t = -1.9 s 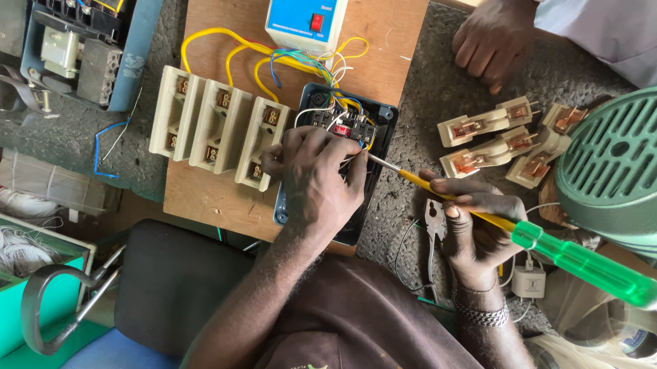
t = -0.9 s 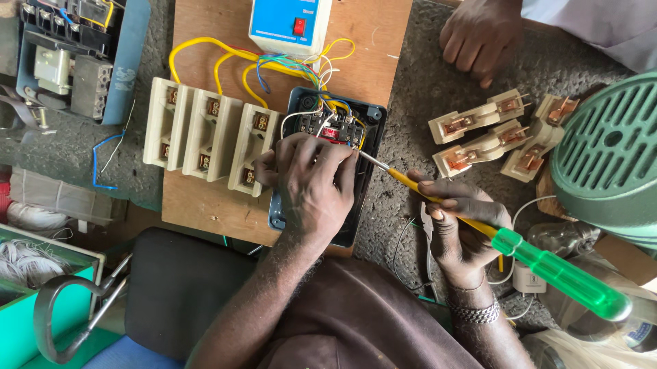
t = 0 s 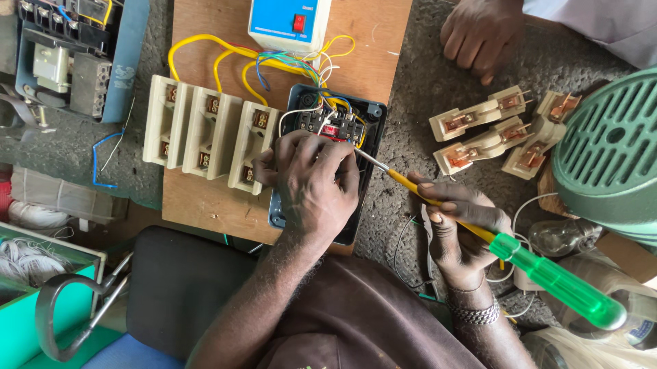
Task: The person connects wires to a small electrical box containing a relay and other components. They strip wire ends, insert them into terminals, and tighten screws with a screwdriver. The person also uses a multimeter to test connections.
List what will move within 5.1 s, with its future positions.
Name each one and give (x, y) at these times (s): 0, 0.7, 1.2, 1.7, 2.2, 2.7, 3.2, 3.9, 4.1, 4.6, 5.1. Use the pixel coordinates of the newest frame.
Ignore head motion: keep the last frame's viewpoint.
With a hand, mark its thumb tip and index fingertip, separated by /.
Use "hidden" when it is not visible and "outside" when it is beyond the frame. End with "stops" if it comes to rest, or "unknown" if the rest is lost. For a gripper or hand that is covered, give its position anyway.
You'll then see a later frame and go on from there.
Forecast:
green-handled screwdriver with yellow shaft: (490, 238) (479, 247) (520, 224) (516, 217) (484, 203) (403, 144) (411, 110) (572, 174) (482, 116) (383, 131) (396, 140)
thin white wire: (287, 114) (288, 113) (285, 115) (287, 113) (287, 113) (286, 114) (286, 115) (285, 114) (285, 114) (359, 156) (366, 168)
right hand: (435, 211)/(453, 205) (432, 219)/(440, 212) (448, 194)/(482, 184) (443, 182)/(478, 174) (410, 177)/(437, 166) (363, 158)/(377, 127) (386, 134)/(367, 110) (476, 155)/(481, 132) (426, 150)/(435, 142) (371, 167)/(368, 149) (379, 172)/(373, 167)

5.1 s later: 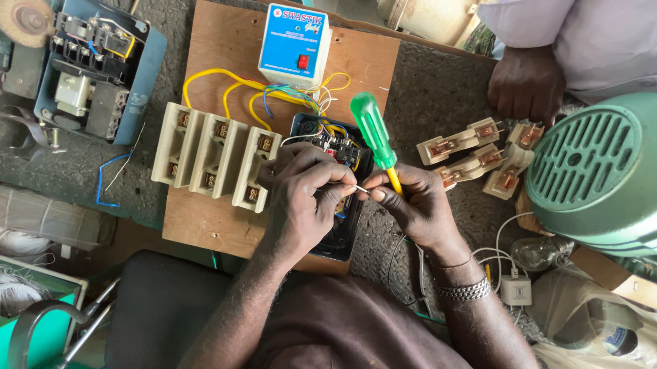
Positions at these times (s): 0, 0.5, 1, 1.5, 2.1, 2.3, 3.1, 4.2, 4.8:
green-handled screwdriver with yellow shaft: (387, 164) (394, 158) (402, 153) (394, 154) (390, 155) (388, 152) (419, 141) (496, 176) (492, 175)
thin white wire: (360, 189) (361, 189) (362, 187) (363, 190) (361, 190) (356, 188) hidden (286, 141) (286, 141)
right hand: (372, 193)/(367, 188) (372, 190)/(373, 187) (383, 182)/(375, 185) (378, 185)/(377, 193) (378, 183)/(374, 193) (371, 183)/(369, 192) (423, 172)/(406, 156) (458, 207)/(461, 190) (454, 204)/(456, 190)

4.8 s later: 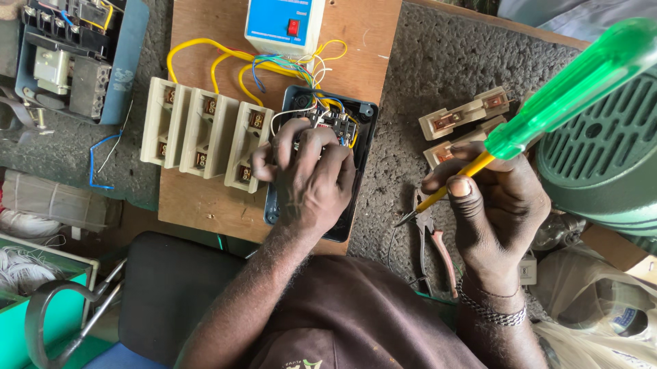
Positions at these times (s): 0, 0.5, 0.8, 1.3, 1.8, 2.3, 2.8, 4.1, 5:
green-handled screwdriver with yellow shaft: (500, 147) (497, 144) (494, 144) (554, 180) (378, 118) (371, 113) (351, 136) (478, 135) (489, 206)
right hand: (457, 180)/(460, 164) (454, 178)/(458, 160) (452, 179)/(456, 159) (488, 181)/(502, 157) (360, 155)/(375, 144) (354, 148)/(377, 126) (358, 151)/(368, 134) (412, 139)/(428, 119) (425, 192)/(434, 182)

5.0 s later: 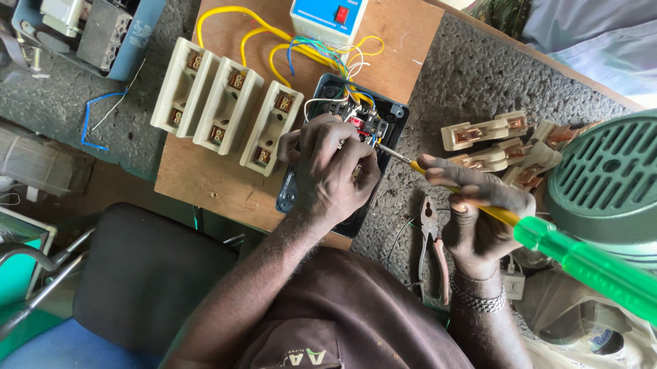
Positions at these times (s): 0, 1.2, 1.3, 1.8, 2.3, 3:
green-handled screwdriver with yellow shaft: (517, 223) (453, 269) (443, 276) (418, 289) (440, 289) (429, 284)
right hand: (456, 202)/(462, 194) (417, 246)/(419, 224) (408, 248)/(413, 231) (392, 244)/(403, 247) (407, 260)/(415, 249) (399, 252)/(407, 244)

